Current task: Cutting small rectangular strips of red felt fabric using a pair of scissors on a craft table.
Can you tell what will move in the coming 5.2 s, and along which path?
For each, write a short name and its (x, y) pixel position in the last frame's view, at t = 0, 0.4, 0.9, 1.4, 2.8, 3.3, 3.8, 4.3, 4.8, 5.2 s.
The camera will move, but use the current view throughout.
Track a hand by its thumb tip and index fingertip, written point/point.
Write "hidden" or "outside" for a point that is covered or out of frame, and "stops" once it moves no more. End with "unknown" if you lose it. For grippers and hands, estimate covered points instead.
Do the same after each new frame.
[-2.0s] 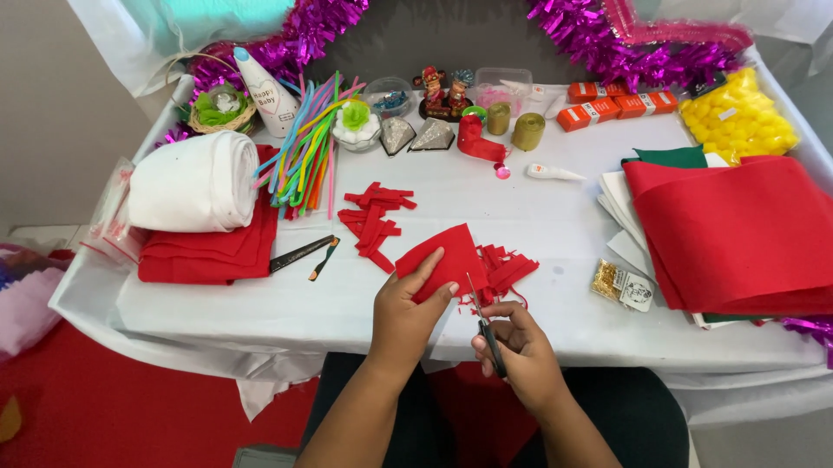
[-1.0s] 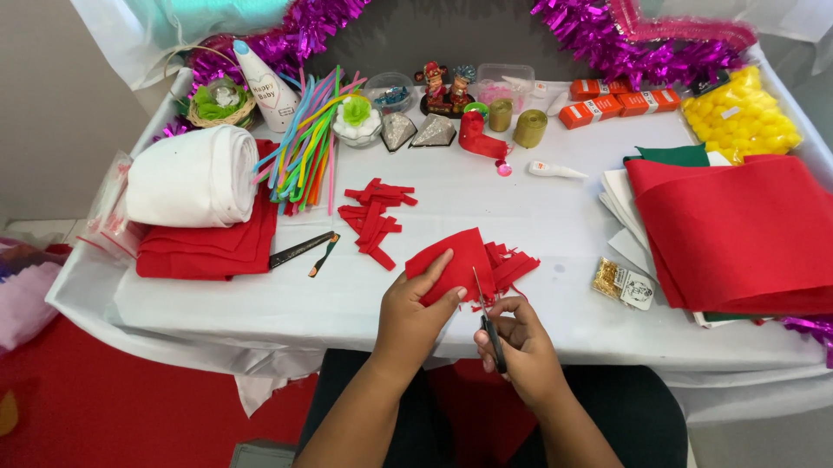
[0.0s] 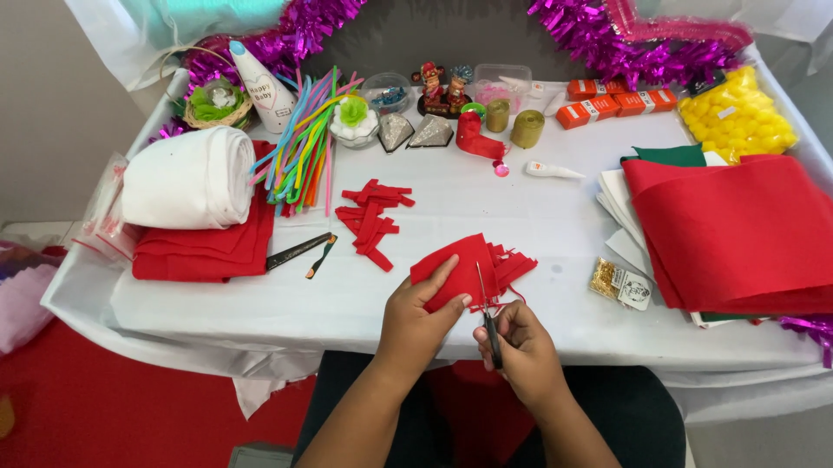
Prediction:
black-handled scissors: (488, 317) (494, 316) (498, 315) (501, 313) (476, 329) (475, 328) (475, 327) (480, 323) (486, 320) (493, 319)
red felt piece: (456, 269) (462, 276) (465, 286) (466, 288) (440, 267) (438, 268) (437, 268) (447, 272) (455, 280) (461, 289)
left hand: (466, 297)/(454, 255) (472, 305)/(463, 262) (477, 313)/(472, 268) (479, 316)/(476, 273) (454, 290)/(444, 247) (453, 290)/(443, 248) (451, 293)/(436, 242) (461, 298)/(448, 247) (471, 307)/(461, 254) (477, 316)/(469, 260)
right hand: (479, 329)/(505, 335) (481, 325)/(508, 334) (485, 321)/(510, 332) (488, 319)/(513, 332) (464, 339)/(485, 345) (465, 340)/(487, 345) (463, 339)/(489, 344) (469, 336)/(497, 342) (474, 330)/(501, 339) (479, 326)/(504, 337)

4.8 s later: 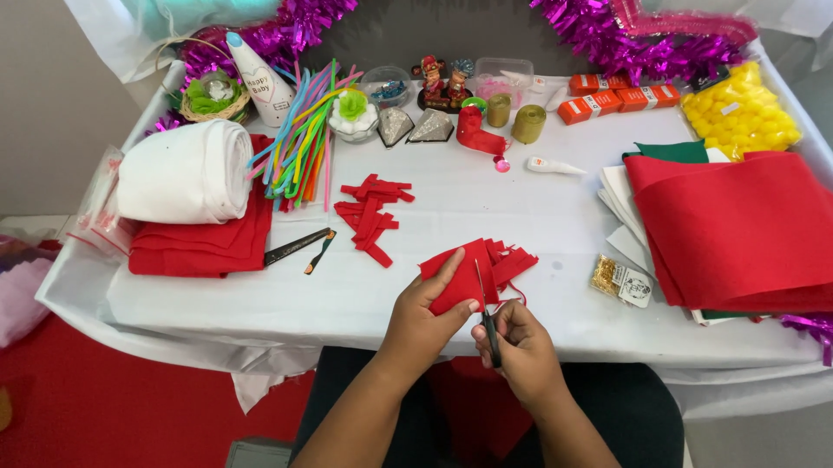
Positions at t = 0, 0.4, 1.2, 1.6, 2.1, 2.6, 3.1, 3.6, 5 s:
black-handled scissors: (487, 317) (494, 316) (496, 312) (524, 293) (516, 297) (475, 334) (469, 331) (470, 329) (476, 322)
red felt piece: (457, 277) (463, 286) (467, 288) (432, 269) (443, 274) (426, 262) (433, 260) (435, 260) (449, 265)
left hand: (472, 304)/(463, 250) (478, 313)/(471, 257) (480, 316)/(478, 260) (432, 281)/(429, 241) (438, 290)/(430, 250) (424, 275)/(423, 246) (445, 285)/(427, 243) (447, 283)/(428, 244) (460, 293)/(446, 250)
right hand: (475, 326)/(502, 336) (481, 323)/(505, 334) (482, 317)/(506, 332) (517, 295)/(531, 318) (507, 298)/(527, 315) (461, 340)/(478, 325) (457, 344)/(465, 319) (458, 344)/(465, 321) (464, 335)/(475, 315)

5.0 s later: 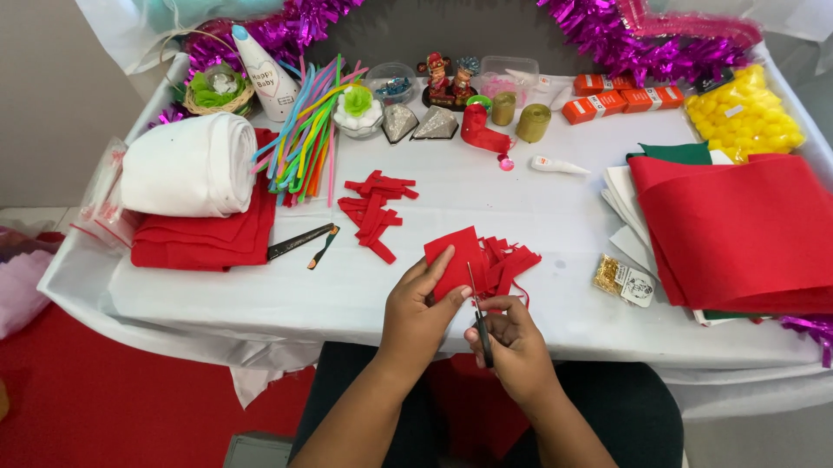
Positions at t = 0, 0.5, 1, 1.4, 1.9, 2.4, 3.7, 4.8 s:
black-handled scissors: (479, 319) (488, 316) (483, 320) (482, 319) (490, 316) (492, 315) (530, 306) (554, 289)
red felt piece: (454, 261) (466, 271) (458, 276) (456, 276) (461, 289) (467, 291) (427, 260) (445, 261)
left hand: (465, 289)/(451, 246) (476, 301)/(466, 254) (455, 293)/(454, 252) (455, 293)/(453, 252) (464, 301)/(465, 259) (466, 306)/(471, 263) (427, 273)/(429, 234) (476, 289)/(487, 273)
right hand: (467, 332)/(478, 312) (475, 324)/(491, 316) (472, 332)/(490, 321) (471, 331)/(490, 323) (479, 326)/(500, 325) (479, 323)/(502, 325) (517, 306)/(528, 308) (538, 288)/(544, 298)

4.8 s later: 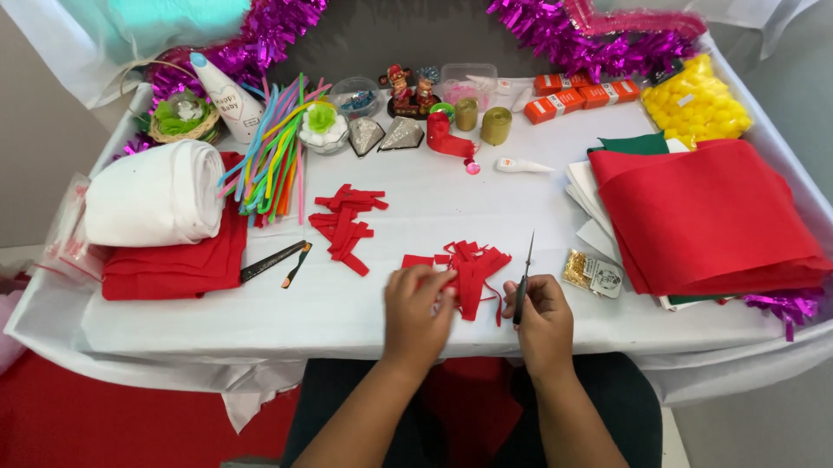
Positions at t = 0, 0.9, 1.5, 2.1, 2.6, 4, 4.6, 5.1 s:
black-handled scissors: (523, 282) (511, 287) (510, 289) (498, 300) (458, 326) (461, 322) (459, 323) (505, 294)
red felt strip: (470, 289) (437, 260) (420, 275) (437, 319) (435, 298) (444, 300) (442, 298) (440, 329)
left hand: (446, 289)/(455, 273) (428, 283)/(442, 256) (425, 304)/(412, 244) (442, 303)/(454, 278) (422, 285)/(429, 264) (435, 292)/(438, 265) (433, 289)/(436, 265) (448, 309)/(443, 258)
right hand: (507, 283)/(515, 292) (495, 290)/(506, 297) (494, 296)/(507, 298) (480, 308)/(490, 286) (444, 339)/(455, 310) (449, 333)/(456, 311) (445, 333)/(454, 311) (479, 311)/(501, 280)

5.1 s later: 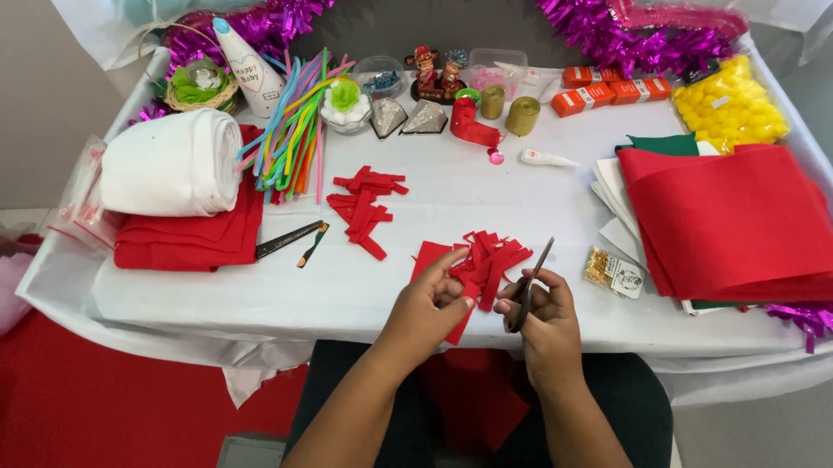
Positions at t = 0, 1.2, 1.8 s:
black-handled scissors: (527, 289) (531, 292) (466, 325)
red felt strip: (461, 320) (493, 286) (432, 242)
left hand: (471, 300)/(467, 249) (491, 294)/(493, 269) (439, 273)/(434, 239)
right hand: (500, 305)/(524, 274) (504, 304)/(543, 288) (452, 332)/(463, 310)

